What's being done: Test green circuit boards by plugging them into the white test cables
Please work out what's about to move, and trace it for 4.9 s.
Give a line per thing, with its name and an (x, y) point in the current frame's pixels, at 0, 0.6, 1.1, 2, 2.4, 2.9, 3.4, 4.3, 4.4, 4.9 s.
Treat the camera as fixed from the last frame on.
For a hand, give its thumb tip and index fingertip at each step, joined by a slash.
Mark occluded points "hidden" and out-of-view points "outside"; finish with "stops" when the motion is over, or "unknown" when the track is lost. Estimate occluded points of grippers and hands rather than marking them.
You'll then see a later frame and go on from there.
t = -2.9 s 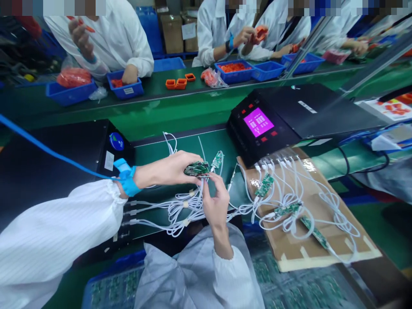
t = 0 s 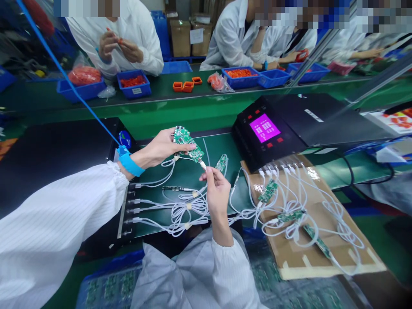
green circuit board: (180, 136) (180, 136) (180, 138) (181, 141) (181, 140) (181, 140) (188, 147) (192, 146) stops
right hand: (208, 167)/(203, 170) (207, 168)/(202, 171) (208, 168)/(204, 170) (224, 179)/(223, 181) (222, 176)/(222, 179) (219, 175)/(219, 175) (200, 164)/(196, 160) stops

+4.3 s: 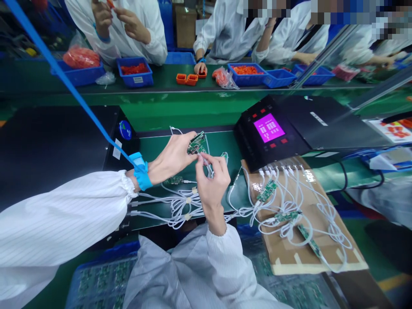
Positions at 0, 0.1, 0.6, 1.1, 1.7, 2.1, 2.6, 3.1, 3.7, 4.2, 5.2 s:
green circuit board: (196, 142) (196, 143) (197, 143) (196, 143) (196, 147) (196, 147) (181, 145) (181, 140) (181, 136) (184, 147) (175, 114)
green circuit board: (198, 148) (198, 148) (199, 148) (199, 149) (197, 153) (196, 156) (194, 158) (184, 167) stops
white test cable: (208, 170) (207, 170) (205, 170) (210, 166) (205, 173) (201, 175) (196, 176) (191, 177) stops
white test cable: hidden hidden hidden hidden hidden hidden (190, 165) (194, 156) (198, 151) (198, 147) (202, 140)
left hand: (195, 154)/(198, 143) (194, 154)/(198, 143) (192, 153)/(198, 149) (203, 159)/(200, 152) (216, 164)/(207, 161) (216, 167)/(207, 160) (191, 157)/(183, 154) (185, 148)/(185, 146) (190, 139)/(187, 141) (183, 156)/(180, 151) (190, 116)/(186, 120)
right hand: (204, 157)/(200, 155) (203, 157)/(199, 155) (203, 157)/(198, 155) (209, 155)/(207, 155) (218, 160)/(214, 160) (215, 161)/(210, 160) (191, 166)/(187, 162) (193, 160)/(196, 160) (201, 153)/(202, 155) (199, 147)/(196, 150) (202, 139)/(198, 143)

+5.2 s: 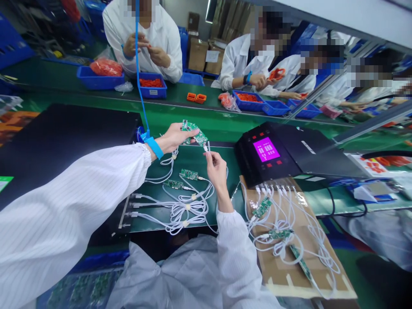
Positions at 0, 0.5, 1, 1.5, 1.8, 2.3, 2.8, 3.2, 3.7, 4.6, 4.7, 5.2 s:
green circuit board: (187, 127) (187, 126) (187, 127) (187, 128) (188, 132) (190, 132) (200, 138) (201, 140) (201, 140) (202, 142) stops
green circuit board: (199, 136) (199, 135) (199, 136) (198, 139) (198, 142) (198, 142) (205, 142) (205, 143) (205, 142) (205, 145) stops
white test cable: (208, 153) (209, 152) (208, 152) (206, 156) (205, 156) (207, 156) (203, 160) (203, 161) (203, 160) (204, 160) (203, 160) hidden
left hand: (200, 131)/(196, 133) (201, 130)/(194, 133) (202, 131)/(194, 133) (201, 135)/(196, 136) (204, 141)/(195, 140) (202, 140)/(195, 140) (207, 147)/(201, 143) (207, 146)/(200, 147) (206, 145)/(200, 147) (206, 146)/(203, 149) stops
right hand: (208, 152)/(203, 155) (209, 150)/(203, 154) (207, 151)/(202, 155) (205, 154)/(200, 158) (205, 156)/(201, 159) (210, 155)/(205, 155) (212, 152)/(211, 143) (212, 152)/(209, 149) stops

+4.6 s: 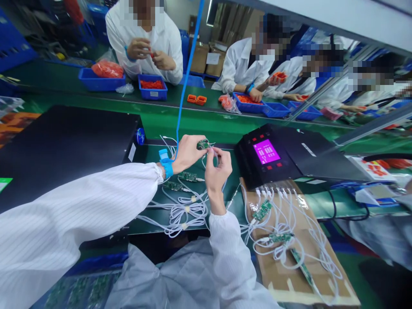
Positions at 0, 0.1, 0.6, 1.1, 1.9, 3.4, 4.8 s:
green circuit board: (202, 144) (203, 144) (204, 147) (186, 136) (163, 120) (160, 118) (162, 122)
green circuit board: (205, 147) (206, 147) (207, 148) (188, 140) (171, 138) hidden hidden
right hand: (212, 150)/(211, 149) (213, 150)/(211, 149) (213, 149)/(211, 149) (190, 144)/(188, 137) (170, 140)/(169, 136) (170, 129)/(170, 131) (168, 138)/(168, 136)

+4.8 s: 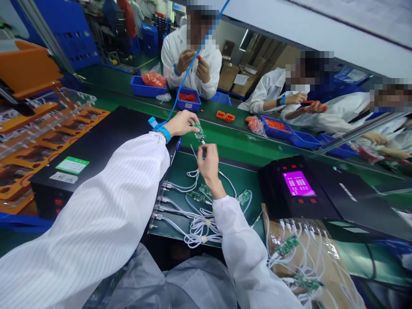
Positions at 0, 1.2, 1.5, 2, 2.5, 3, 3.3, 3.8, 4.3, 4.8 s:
green circuit board: (199, 133) (194, 141) (193, 143) (193, 142) (194, 143) (195, 143) (195, 142) (194, 142) (198, 144) (196, 150)
left hand: (201, 133)/(199, 126) (194, 143)/(190, 141) (195, 143)/(189, 142) (195, 142)/(189, 142) (195, 141)/(190, 142) (196, 140)/(190, 141) (196, 139)/(190, 141) (197, 139)/(191, 140) (197, 142)/(192, 140) (196, 146)/(190, 141)
right hand: (201, 148)/(199, 146) (194, 148)/(191, 145) (194, 148)/(191, 146) (193, 148)/(191, 147) (195, 147)/(193, 146) (194, 146)/(192, 146) (194, 145)/(192, 145) (193, 143)/(189, 145) (203, 147)/(201, 141) (199, 150)/(196, 145)

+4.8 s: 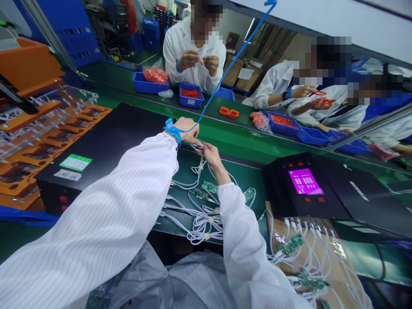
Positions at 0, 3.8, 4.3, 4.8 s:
green circuit board: (198, 148) (190, 151) stops
white test cable: (198, 170) (208, 159) stops
left hand: (198, 143)/(193, 139) (246, 204)/(242, 207) (258, 201)/(252, 203) (257, 196)/(249, 197)
right hand: (202, 147)/(198, 143) (215, 261)/(206, 254) unknown

